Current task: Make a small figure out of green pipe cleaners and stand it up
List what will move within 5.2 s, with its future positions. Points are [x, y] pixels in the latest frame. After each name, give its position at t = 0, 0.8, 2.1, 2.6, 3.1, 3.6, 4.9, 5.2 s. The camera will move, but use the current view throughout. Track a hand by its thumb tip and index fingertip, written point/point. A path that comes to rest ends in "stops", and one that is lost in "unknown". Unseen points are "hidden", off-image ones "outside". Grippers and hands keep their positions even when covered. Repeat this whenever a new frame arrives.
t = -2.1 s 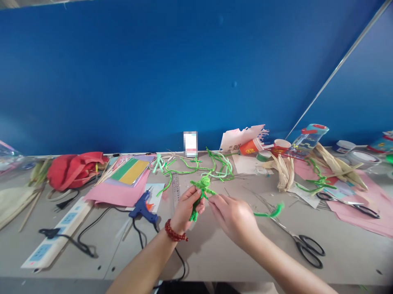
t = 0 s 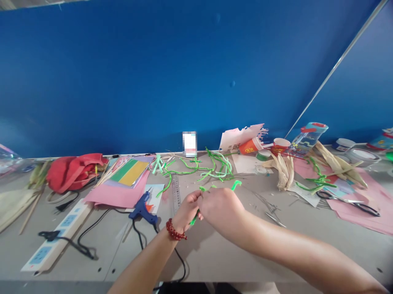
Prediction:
green pipe cleaner figure: [199, 203] [203, 194] [202, 195] [201, 193] [203, 193] [204, 193] [210, 190] [211, 186]
left hand: [211, 200]/[206, 207] [203, 193]/[199, 198] [203, 192]/[200, 195] [202, 191]/[199, 191] [204, 194]/[198, 188] [207, 193]/[205, 189] [208, 195]/[206, 198] [205, 199]/[207, 196]
right hand: [210, 206]/[206, 211] [214, 198]/[214, 206] [210, 195]/[213, 198] [210, 194]/[210, 195] [207, 197]/[207, 191] [209, 196]/[211, 186] [212, 189]/[215, 193] [216, 189]/[219, 190]

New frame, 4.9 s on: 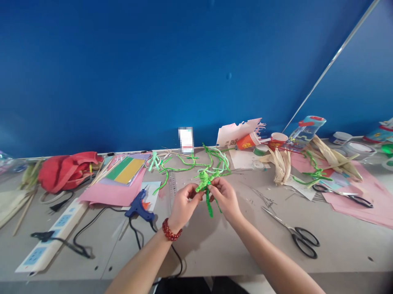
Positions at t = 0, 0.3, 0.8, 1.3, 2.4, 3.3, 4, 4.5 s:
green pipe cleaner figure: [206, 186] [208, 182] [208, 197] [199, 197] [205, 189] stops
left hand: [204, 192]/[202, 195] [201, 195]/[203, 193] [202, 192]/[207, 191] [200, 181]/[203, 184] [206, 189]/[206, 185] [204, 190]/[203, 186] [204, 193]/[200, 190] [205, 193]/[205, 191]
right hand: [208, 185]/[211, 189] [213, 185]/[215, 186] [208, 194]/[206, 198] [203, 202]/[203, 206] [210, 187]/[213, 191] [210, 189]/[212, 191] [207, 189]/[209, 191] [205, 192]/[208, 196]

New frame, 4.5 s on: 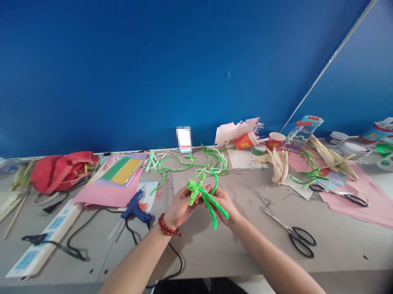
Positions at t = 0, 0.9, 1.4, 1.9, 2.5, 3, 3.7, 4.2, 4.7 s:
green pipe cleaner figure: [201, 192] [195, 189] [200, 195] [200, 196] [196, 192] [191, 187] [191, 186] [198, 194] [193, 190]
left hand: [202, 193]/[202, 191] [198, 191]/[192, 188] [200, 199]/[196, 193] [200, 199]/[196, 195] [197, 192]/[195, 191] [194, 188]/[187, 186] [193, 187]/[186, 186] [198, 196]/[193, 190] [193, 191]/[189, 188]
right hand: [202, 193]/[205, 196] [211, 200]/[202, 196] [206, 186]/[210, 191] [205, 186]/[210, 192] [204, 193]/[207, 198] [199, 213]/[191, 210] [200, 209]/[193, 214] [207, 177]/[212, 180] [198, 193]/[200, 197]

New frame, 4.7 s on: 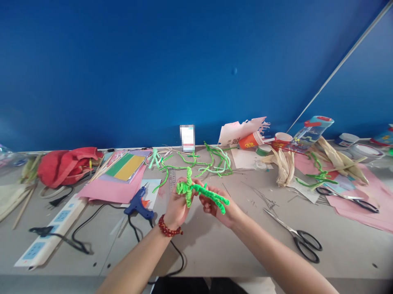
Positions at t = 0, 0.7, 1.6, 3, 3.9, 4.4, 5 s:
green pipe cleaner figure: [196, 189] [195, 184] [201, 190] [192, 182] [200, 189] [199, 191] [196, 185]
left hand: [196, 189]/[192, 187] [197, 188]/[189, 187] [200, 195]/[195, 188] [190, 182]/[186, 182] [200, 191]/[195, 189] [201, 193]/[195, 190] [198, 186]/[193, 185]
right hand: [202, 192]/[204, 196] [199, 204]/[199, 194] [214, 181]/[213, 184] [199, 208]/[193, 209] [212, 192]/[208, 192] [207, 190]/[209, 197] [210, 192]/[206, 191]

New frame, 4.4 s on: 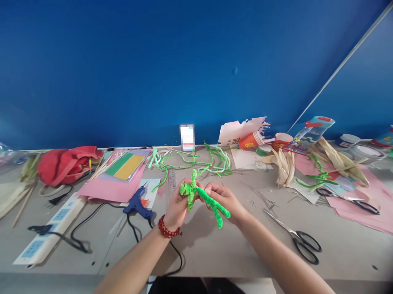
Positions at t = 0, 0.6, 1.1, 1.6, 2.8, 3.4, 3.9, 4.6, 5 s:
left hand: [200, 193]/[194, 190] [197, 185]/[192, 185] [197, 185]/[192, 185] [199, 187]/[194, 188] [200, 195]/[200, 190] [202, 196]/[197, 190] [202, 194]/[197, 190] [197, 189]/[198, 186] [206, 192]/[208, 190]
right hand: [206, 190]/[208, 197] [209, 192]/[205, 191] [208, 196]/[201, 191] [208, 194]/[201, 195] [210, 191]/[214, 195] [210, 192]/[210, 199] [209, 195]/[209, 198] [207, 193]/[203, 199] [204, 196]/[200, 197]

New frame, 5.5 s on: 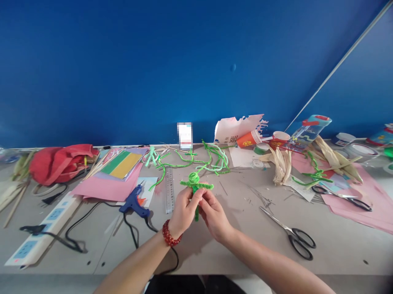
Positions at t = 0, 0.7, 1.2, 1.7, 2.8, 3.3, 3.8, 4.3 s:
green pipe cleaner figure: [196, 188] [196, 188] [198, 185] [203, 187] [200, 189] [205, 188] [197, 182] [197, 183]
left hand: [202, 189]/[208, 186] [200, 191]/[204, 195] [198, 188]/[199, 198] [206, 194]/[208, 206] [205, 192]/[211, 209] [205, 191]/[212, 196] [198, 185]/[198, 182] [198, 186]/[198, 186]
right hand: [199, 196]/[195, 194] [197, 197]/[195, 198] [202, 192]/[202, 193] [205, 187]/[207, 194] [204, 190]/[204, 186] [206, 187]/[213, 187] [198, 196]/[202, 191] [204, 193]/[200, 193]

